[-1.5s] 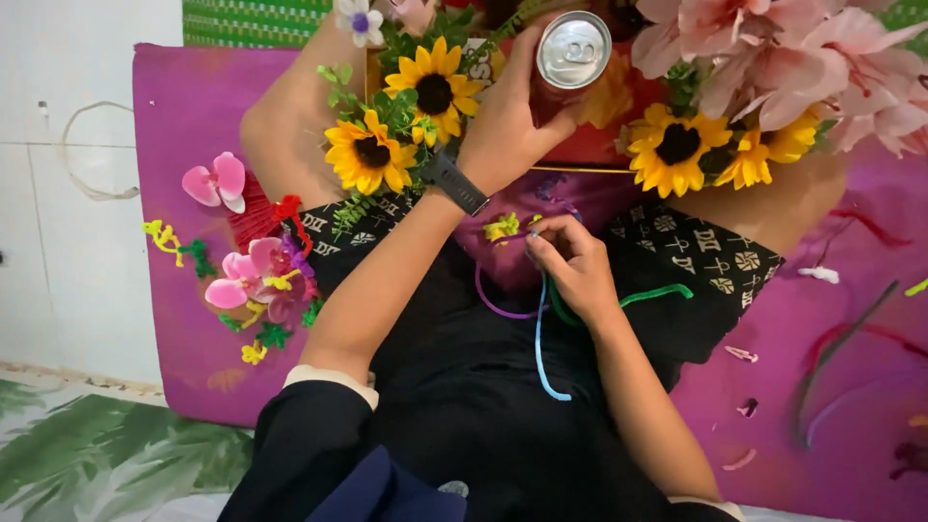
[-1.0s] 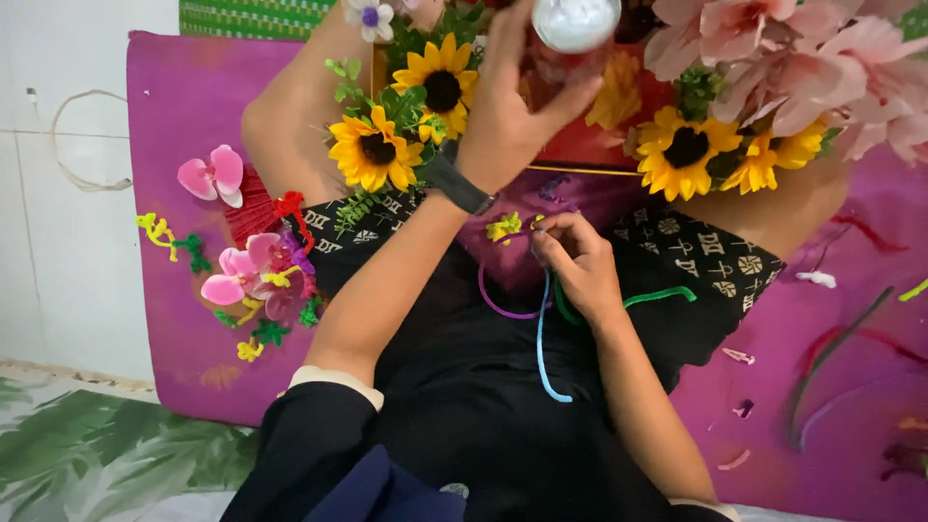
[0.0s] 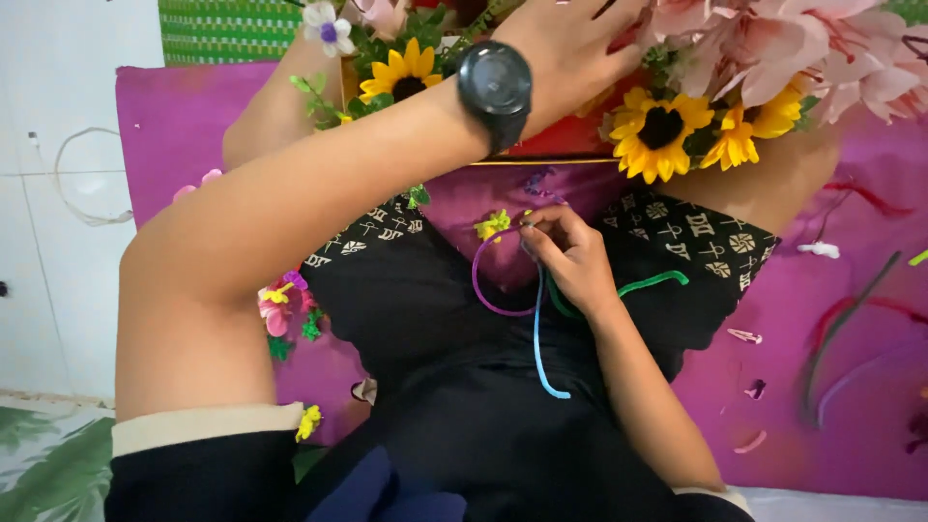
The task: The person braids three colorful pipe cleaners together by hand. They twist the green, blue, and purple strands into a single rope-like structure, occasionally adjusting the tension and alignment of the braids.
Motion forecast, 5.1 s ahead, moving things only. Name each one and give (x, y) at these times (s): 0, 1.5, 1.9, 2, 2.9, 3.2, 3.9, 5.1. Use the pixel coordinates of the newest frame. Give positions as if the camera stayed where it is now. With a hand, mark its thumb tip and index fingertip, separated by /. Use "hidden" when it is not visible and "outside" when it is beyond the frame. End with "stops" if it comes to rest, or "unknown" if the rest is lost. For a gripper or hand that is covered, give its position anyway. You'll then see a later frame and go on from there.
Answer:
green, blue and purple pipe cleaner braid: (536, 267) (532, 268) (539, 250) (543, 246) (556, 230) (558, 220) (547, 204) (545, 222)
right hand: (528, 235)/(528, 224) (518, 236)/(515, 225) (546, 218)/(543, 209) (552, 216)/(552, 204) (563, 197)/(562, 178) (568, 196)/(566, 166) (553, 221)/(558, 203) (580, 206)/(577, 203)

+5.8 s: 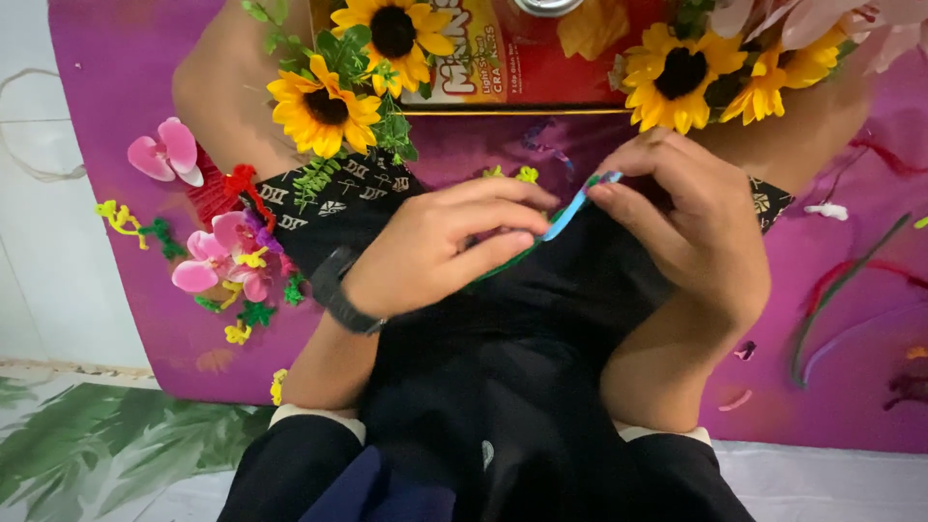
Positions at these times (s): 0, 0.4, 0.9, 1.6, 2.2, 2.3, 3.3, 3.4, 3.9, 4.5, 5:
green, blue and purple pipe cleaner braid: (566, 216) (570, 210) (565, 203) (561, 213) (574, 42) (575, 12) (602, 106) (604, 116) (587, 81) (578, 90) (599, 102)
left hand: (523, 246)/(540, 238) (519, 227)/(547, 189) (526, 242)/(530, 224) (547, 209)/(558, 196) (555, 87)/(549, 29) (557, 54)/(552, 3) (577, 104)/(589, 82) (581, 108)/(594, 81) (576, 93)/(580, 43) (558, 107)/(554, 73) (503, 109)/(522, 58)
right hand: (597, 194)/(603, 179) (612, 191)/(618, 176) (608, 177)/(617, 159) (582, 178)/(586, 161) (596, 57)/(602, 33) (631, 50)/outside (598, 130)/(613, 105) (599, 137)/(622, 77) (596, 104)/(589, 91) (614, 103)/(618, 80) (636, 92)/(647, 73)

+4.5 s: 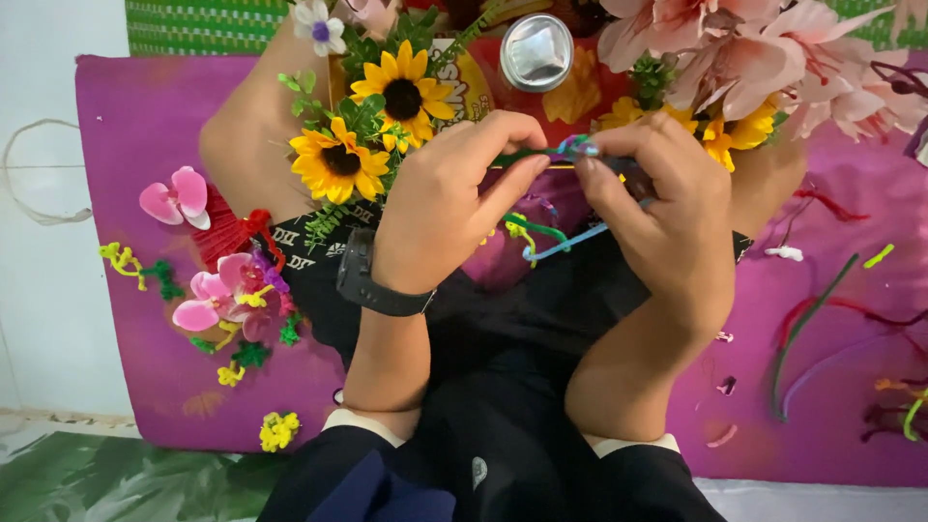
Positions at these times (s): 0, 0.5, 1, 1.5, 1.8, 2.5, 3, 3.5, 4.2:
green, blue and purple pipe cleaner braid: (558, 157) (575, 165) (570, 212) (560, 196) (555, 186) (548, 172) (539, 175) (534, 232) (520, 242)
left hand: (543, 169)/(539, 144) (500, 169)/(515, 132) (539, 214)/(557, 206) (552, 230)/(545, 192) (530, 213)/(532, 188) (528, 183)/(540, 181) (531, 183)/(542, 178) (514, 234)/(520, 224) (522, 253)/(521, 244)
right hand: (587, 167)/(589, 149) (604, 159)/(611, 145) (586, 201)/(594, 186) (557, 199)/(568, 191) (564, 194)/(577, 194) (559, 199)/(562, 208) (548, 200)/(558, 161) (594, 235)/(602, 229) (530, 232)/(529, 237)

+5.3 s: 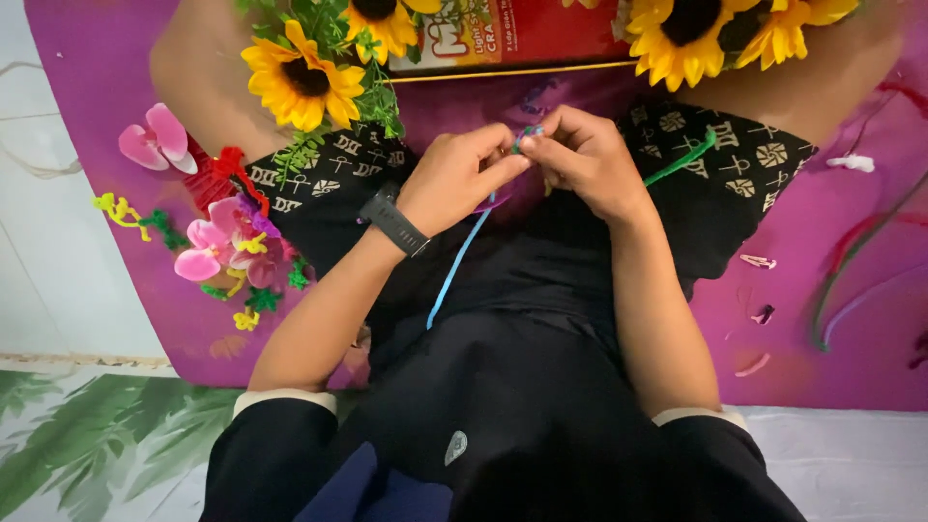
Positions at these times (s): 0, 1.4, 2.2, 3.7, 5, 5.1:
green, blue and purple pipe cleaner braid: (519, 151) (521, 136) (518, 138) (490, 126) (529, 154) (531, 147)
left hand: (518, 164)/(509, 166) (500, 141)/(500, 138) (507, 144)/(509, 124) (484, 114)/(481, 109) (511, 169)/(519, 167) (512, 167)/(516, 161)
right hand: (529, 142)/(536, 150) (545, 131)/(552, 112) (538, 148)/(539, 143) (501, 196)/(500, 201) (536, 152)/(535, 149) (543, 139)/(545, 149)

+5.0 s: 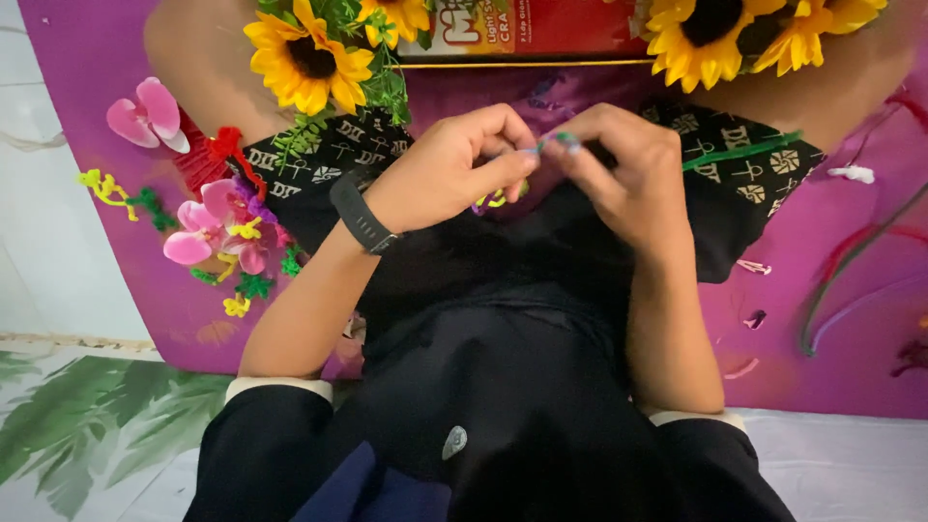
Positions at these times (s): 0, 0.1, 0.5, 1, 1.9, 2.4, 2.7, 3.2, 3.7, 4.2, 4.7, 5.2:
green, blue and purple pipe cleaner braid: (544, 148) (546, 141) (552, 145) (546, 158) (532, 117) (516, 113) (527, 127) (529, 123) (536, 116) (534, 114) (537, 117) (535, 128)
left hand: (525, 163)/(534, 161) (527, 160)/(531, 154) (516, 148)/(529, 157) (532, 172)/(534, 159) (518, 128)/(518, 126) (500, 116)/(515, 96) (507, 129)/(520, 123) (514, 119)/(523, 109) (503, 121)/(536, 96) (504, 119)/(524, 86) (519, 136)/(529, 111) (526, 140)/(539, 130)
right hand: (551, 146)/(550, 142) (559, 132)/(559, 143) (569, 129)/(567, 134) (576, 114)/(563, 123) (536, 153)/(566, 138) (545, 185)/(556, 174) (612, 110)/(618, 108) (599, 131)/(582, 91) (565, 135)/(562, 128) (566, 128)/(561, 124) (560, 131)/(560, 123) (547, 143)/(553, 131)

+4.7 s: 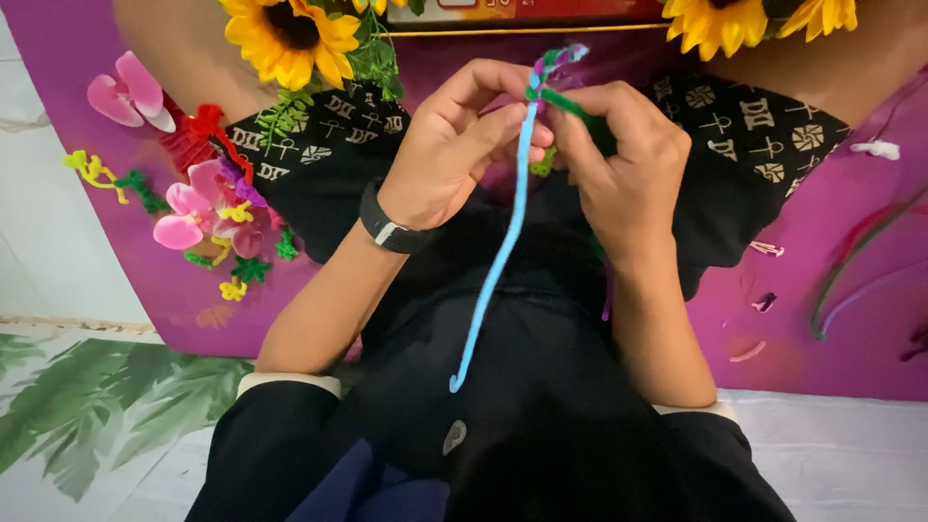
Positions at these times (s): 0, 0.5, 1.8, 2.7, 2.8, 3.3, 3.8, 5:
green, blue and purple pipe cleaner braid: (535, 99) (533, 111) (529, 118) (535, 93) (534, 97) (522, 102) (532, 101) (554, 128)
left hand: (516, 120)/(526, 92) (524, 124)/(538, 113) (504, 124)/(503, 105) (512, 100)/(524, 76) (510, 94)/(523, 76) (510, 91)/(536, 80) (522, 124)/(541, 68) (498, 136)/(521, 95)
right hand: (560, 114)/(560, 105) (547, 127)/(553, 113) (558, 152)/(532, 170) (539, 152)/(535, 151) (563, 143)/(550, 155) (601, 102)/(587, 125) (591, 98)/(592, 84) (577, 131)/(580, 107)

